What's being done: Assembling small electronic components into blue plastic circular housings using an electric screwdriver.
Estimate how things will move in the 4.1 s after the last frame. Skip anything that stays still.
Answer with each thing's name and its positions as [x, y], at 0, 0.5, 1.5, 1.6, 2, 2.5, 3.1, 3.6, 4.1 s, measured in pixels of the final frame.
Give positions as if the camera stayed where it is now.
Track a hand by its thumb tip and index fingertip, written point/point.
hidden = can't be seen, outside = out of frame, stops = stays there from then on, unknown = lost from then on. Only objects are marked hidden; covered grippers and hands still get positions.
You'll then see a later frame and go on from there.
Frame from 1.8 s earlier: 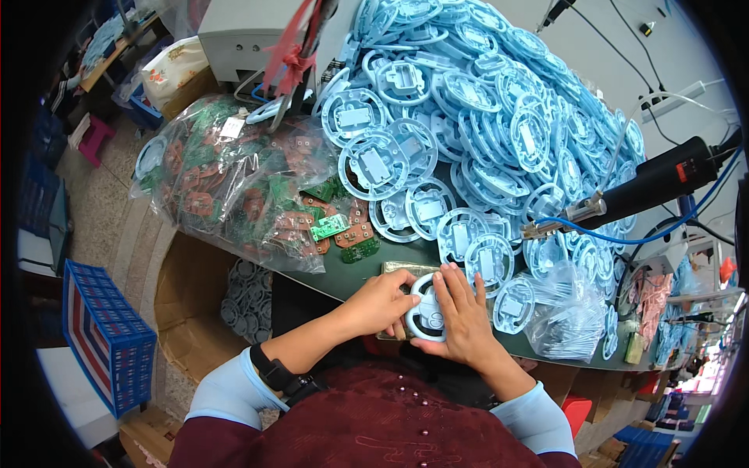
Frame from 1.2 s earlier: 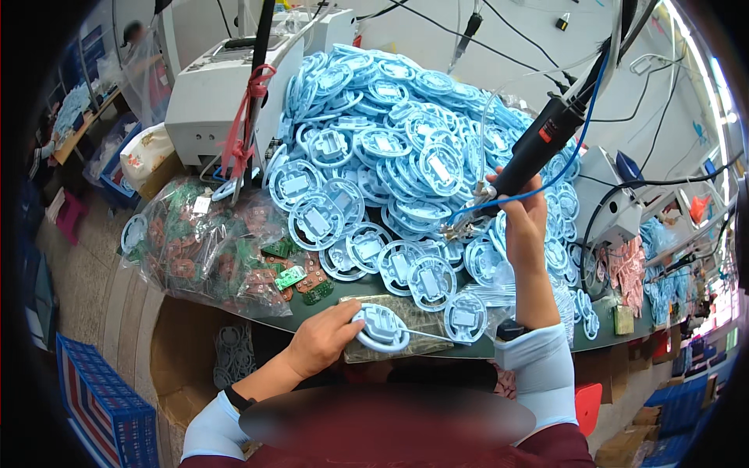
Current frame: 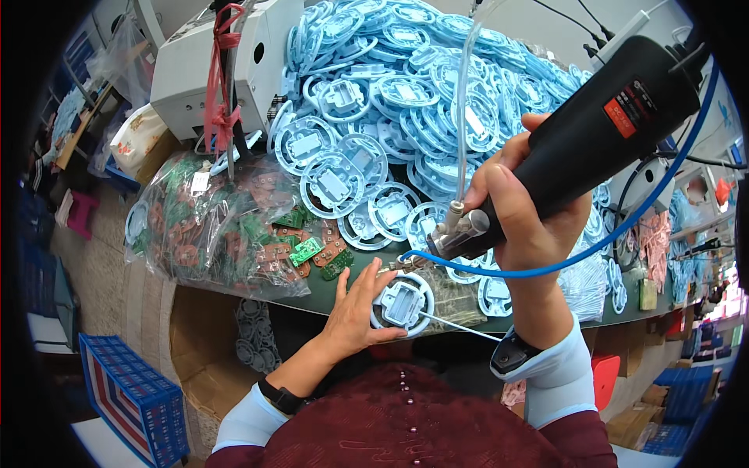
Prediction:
black electric screwdriver: [568, 152] [531, 140] [465, 137] [578, 146] [593, 175] [589, 167] [592, 193] [633, 204] [564, 207]
blue wheel assembly with antenna: [403, 304] [401, 304] [399, 306] [400, 303] [403, 303] [405, 294] [400, 286] [404, 284] [395, 281]
left hand: [400, 333]/[377, 261] [397, 336]/[377, 263] [402, 339]/[385, 285] [402, 333]/[386, 276] [407, 335]/[396, 280] [408, 326]/[393, 272] [410, 316]/[394, 265] [413, 320]/[394, 266] [415, 322]/[394, 266]
right hand: [488, 174]/[520, 109] [456, 181]/[483, 123] [376, 216]/[407, 134] [472, 185]/[508, 106] [512, 204]/[548, 144] [510, 203]/[541, 138] [508, 227]/[539, 172] [526, 243]/[573, 149] [449, 257]/[489, 191]

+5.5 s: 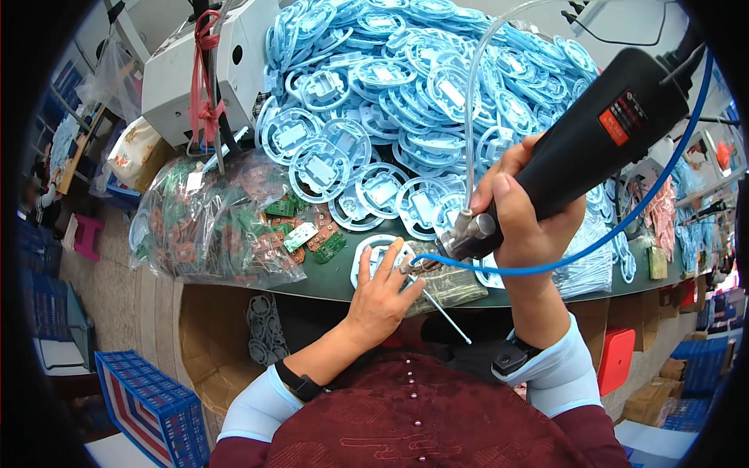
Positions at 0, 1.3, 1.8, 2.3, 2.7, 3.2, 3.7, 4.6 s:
black electric screwdriver: [579, 152] [561, 70] stops
blue wheel assembly with antenna: [382, 263] [353, 265] [332, 260] [233, 352] hidden hidden hidden hidden
blue circular housing base: [423, 207] [423, 207] [423, 207] [423, 207] [424, 212] [422, 207] [421, 252] [414, 269]
green and brown circuit board: [329, 247] [329, 247] [329, 247] [329, 247] [329, 245] [373, 277] [383, 279] [407, 271]
blue circular housing: [491, 269] [492, 251] [487, 248] [498, 256] stops
left hand: [409, 294]/[419, 282] [341, 286]/[344, 245] [312, 267]/[337, 270] [233, 350]/[219, 333] [326, 258]/[324, 240] [360, 276]/[367, 269] [383, 287]/[386, 275] [406, 278]/[408, 268]
right hand: [497, 176]/[519, 128] [495, 260]/[496, 236] [476, 242]/[487, 228] [435, 247]/[447, 223] [419, 250]/[423, 228] [441, 240]/[433, 221] [430, 293]/[422, 277] [429, 307]/[420, 292]

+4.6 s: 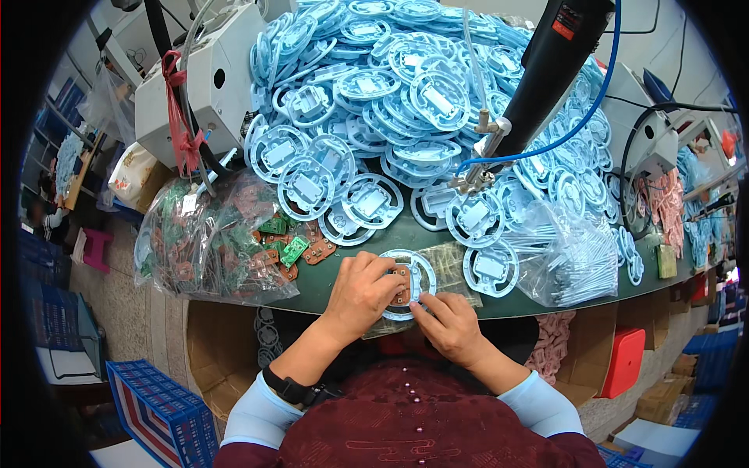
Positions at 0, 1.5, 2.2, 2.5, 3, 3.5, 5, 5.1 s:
thin light blue antenna rod: hidden hidden hidden [471, 273] [445, 282] [442, 283] [462, 280] [462, 280]
left hand: [399, 292]/[401, 282] [390, 304]/[395, 280] [391, 303]/[395, 280] [400, 311]/[400, 279] [408, 318]/[398, 278] [408, 319]/[399, 278] stops
right hand: [425, 320]/[413, 306] [491, 258]/[498, 261] [516, 261]/[516, 260] [490, 271]/[492, 269] [462, 286]/[461, 279] [456, 287]/[453, 280] [446, 288]/[442, 281] [446, 288]/[442, 281]

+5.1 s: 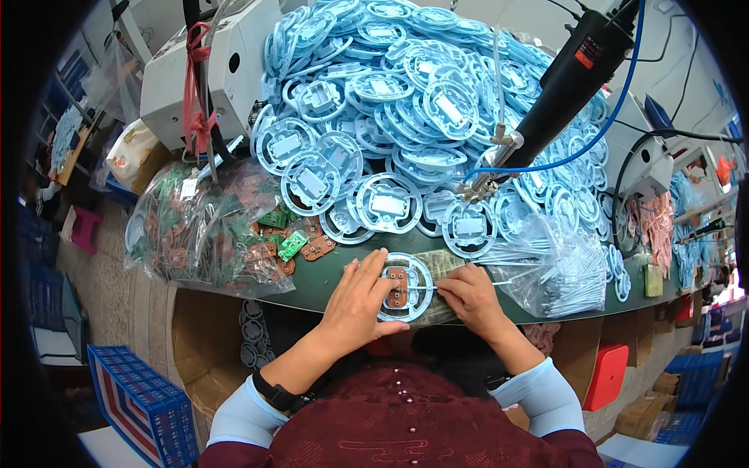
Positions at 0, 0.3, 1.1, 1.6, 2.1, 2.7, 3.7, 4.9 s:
black electric screwdriver: [564, 94] [564, 94] [589, 84] [572, 162] [559, 167] [572, 169] [547, 166] [542, 133]
right hand: [440, 293]/[437, 285] [439, 290]/[435, 283] [541, 95]/[546, 65] [510, 177]/[526, 123] [494, 181]/[512, 124] [507, 179]/[518, 121] [454, 199]/[480, 144] [474, 148]/[487, 101]

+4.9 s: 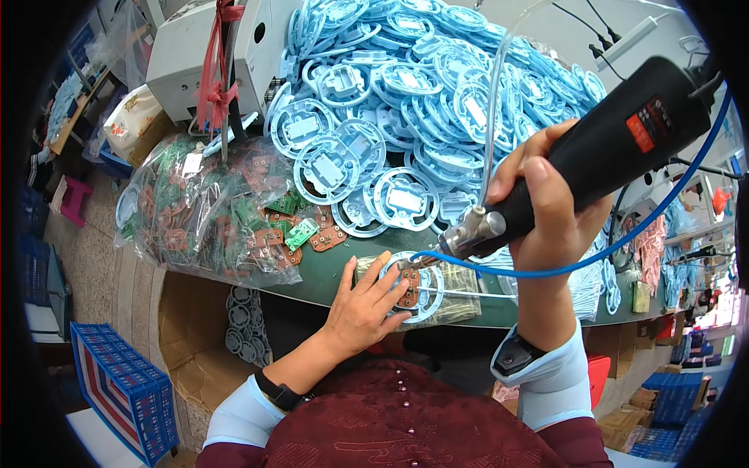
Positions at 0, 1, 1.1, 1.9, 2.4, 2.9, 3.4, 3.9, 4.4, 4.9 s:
black electric screwdriver: [591, 158] [601, 229] [596, 246] [613, 229] [624, 228] [629, 236] [621, 239] [613, 238] [639, 227] [619, 217]
blue circular housing base: [412, 287] [413, 281] [414, 281] [414, 278] stops
green and brown circuit board: [407, 288] [410, 280] [410, 280] stops
left hand: [404, 317]/[406, 282] [410, 320]/[409, 278] [410, 320]/[410, 280] [412, 319]/[406, 276] [410, 311]/[408, 285] [418, 307]/[416, 295] [406, 313]/[409, 268] stops
right hand: [531, 161]/[543, 118] [547, 229]/[573, 173] [519, 242]/[552, 196] [558, 241]/[578, 160] [580, 229]/[593, 151] [591, 239]/[606, 159] [580, 242]/[595, 167] [553, 236]/[576, 174] [573, 235]/[597, 162] [557, 226]/[578, 162]

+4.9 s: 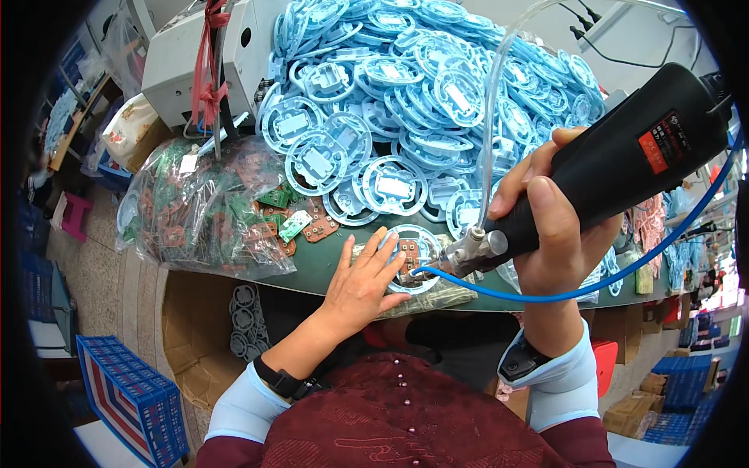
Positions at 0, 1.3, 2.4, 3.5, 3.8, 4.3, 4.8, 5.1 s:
black electric screwdriver: [597, 170] [576, 92] stops
blue circular housing base: [411, 260] [380, 246] [395, 290] [401, 285] [400, 288] [400, 282] stops
green and brown circuit board: [406, 260] hidden [394, 290] [399, 285] [398, 284] [396, 281] hidden hidden
thin light blue antenna rod: hidden [420, 227] [460, 306] [452, 291] [456, 290] [486, 277] [475, 276] [476, 278]
blue steering wheel cover: hidden hidden [443, 272] [437, 235] [410, 277] [423, 270] [402, 280] [402, 279]
left hand: [402, 298]/[403, 257] [366, 267]/[360, 258] [378, 277]/[387, 261] [378, 277]/[382, 262] [378, 275]/[383, 264] [377, 276]/[378, 263] [370, 277]/[381, 261] [370, 276]/[383, 259]
right hand: [534, 185]/[549, 122] [596, 219]/[603, 212] [479, 281]/[472, 267] [455, 265]/[446, 240] [440, 305]/[432, 256] [419, 311]/[431, 234] [404, 319]/[408, 247] [404, 317]/[407, 246]

